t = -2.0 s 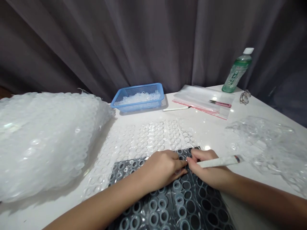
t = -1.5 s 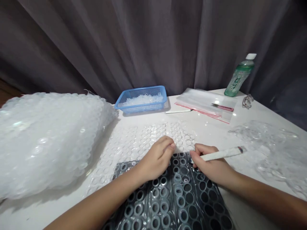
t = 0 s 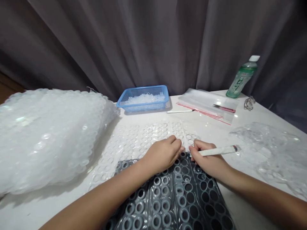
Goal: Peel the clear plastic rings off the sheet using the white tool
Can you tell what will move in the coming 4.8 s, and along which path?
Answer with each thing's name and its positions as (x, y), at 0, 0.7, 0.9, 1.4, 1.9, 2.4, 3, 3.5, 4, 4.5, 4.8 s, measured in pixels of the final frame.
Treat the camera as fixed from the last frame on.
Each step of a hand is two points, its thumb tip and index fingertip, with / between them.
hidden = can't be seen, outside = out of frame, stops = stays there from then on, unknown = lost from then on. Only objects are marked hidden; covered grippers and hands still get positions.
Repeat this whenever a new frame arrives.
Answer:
white craft knife tool: (214, 151) (213, 154) (212, 145) (204, 138) (204, 139) (203, 135) (201, 133) (198, 129) (198, 129) (204, 123) (193, 144)
left hand: (183, 148)/(177, 149) (181, 151)/(179, 152) (163, 124)/(165, 132) (181, 150)/(178, 147) (165, 122)/(167, 127) (179, 144)/(178, 141) (169, 119)/(168, 124) (177, 138)/(175, 138) (171, 116)/(172, 119) (176, 130)/(176, 128) (169, 114)/(168, 117)
right hand: (191, 148)/(197, 157) (190, 149)/(198, 157) (189, 144)/(196, 153) (187, 141)/(193, 147) (188, 142)/(194, 147) (185, 136)/(191, 142) (185, 135)/(191, 140) (183, 130)/(188, 136) (183, 131)/(188, 136) (185, 120)/(188, 127) (178, 134)/(182, 133)

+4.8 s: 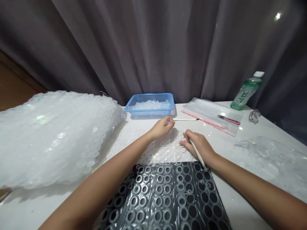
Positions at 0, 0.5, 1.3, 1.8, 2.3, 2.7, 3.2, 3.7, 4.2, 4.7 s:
white craft knife tool: (197, 153) (201, 134) (202, 149) (204, 137) (206, 134) (205, 136) (203, 137) (204, 130) (200, 133) (202, 131)
left hand: (175, 121)/(173, 124) (177, 130)/(177, 131) (180, 140)/(178, 139) (182, 142)/(185, 140) (181, 141)/(184, 138) (182, 141)/(184, 139) (182, 142)/(183, 141) (171, 115)/(169, 123) (182, 138)/(183, 135) (175, 120)/(175, 125)
right hand: (183, 141)/(187, 141) (190, 130)/(192, 130) (186, 135)/(186, 141) (192, 137)/(195, 135) (194, 134)/(194, 135) (191, 137)/(192, 140) (190, 137)/(192, 142) (192, 131)/(193, 134) (189, 133)/(190, 137) (190, 130)/(191, 132)

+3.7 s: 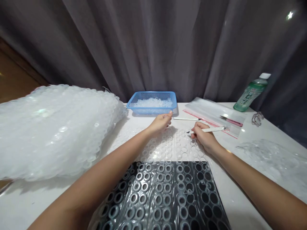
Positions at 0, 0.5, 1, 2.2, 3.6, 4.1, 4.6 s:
white craft knife tool: (206, 130) (202, 133) (204, 131) (213, 119) (210, 81) (288, 46) hidden
left hand: (173, 113)/(171, 122) (183, 137)/(185, 134) (177, 119)/(177, 124) (152, 94)/(152, 96) (187, 107)/(184, 113) (259, 158)/(261, 151) (244, 166)/(249, 160)
right hand: (194, 130)/(195, 133) (191, 132)/(192, 136) (192, 129)/(193, 132) (192, 110)/(190, 114) (198, 69)/(192, 75) (268, 35)/(250, 36) unknown

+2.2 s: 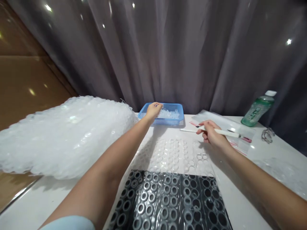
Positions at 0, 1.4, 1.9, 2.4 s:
white craft knife tool: (221, 132) (217, 97) (291, 69) hidden
left hand: (163, 105)/(163, 107) (195, 119)/(192, 124) (270, 175)/(272, 169) (254, 183)/(260, 177)
right hand: (201, 122)/(198, 125) (206, 86)/(200, 90) (270, 59)/(254, 61) unknown

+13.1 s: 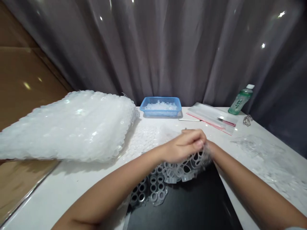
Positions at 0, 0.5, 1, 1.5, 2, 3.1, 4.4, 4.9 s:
white craft knife tool: hidden (216, 190) (223, 196) (231, 202) outside (256, 213) (244, 204) (242, 208)
clear plastic sheet of rings: (166, 161) (160, 166) (164, 164) (169, 162) (171, 164) stops
left hand: (208, 146)/(203, 150) (168, 150)/(176, 135) (183, 106)/(185, 106) (177, 135)/(171, 135) (160, 194)/(162, 198) outside (208, 207)/(199, 206) (203, 194)/(199, 199)

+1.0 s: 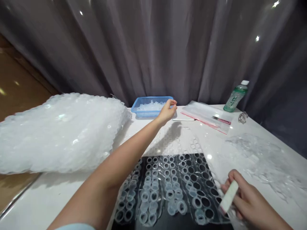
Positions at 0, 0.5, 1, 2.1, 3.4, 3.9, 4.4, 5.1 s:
white craft knife tool: (216, 205) (224, 212) outside (250, 224) (238, 215) (236, 219) (230, 201) (226, 192)
clear plastic sheet of rings: (156, 170) (160, 168) (162, 171) stops
left hand: (175, 107)/(177, 107) (168, 139)/(162, 139) (145, 210)/(149, 213) outside (199, 220)/(190, 219) (194, 206)/(190, 210) (197, 213)/(190, 206) (193, 195)/(189, 194)

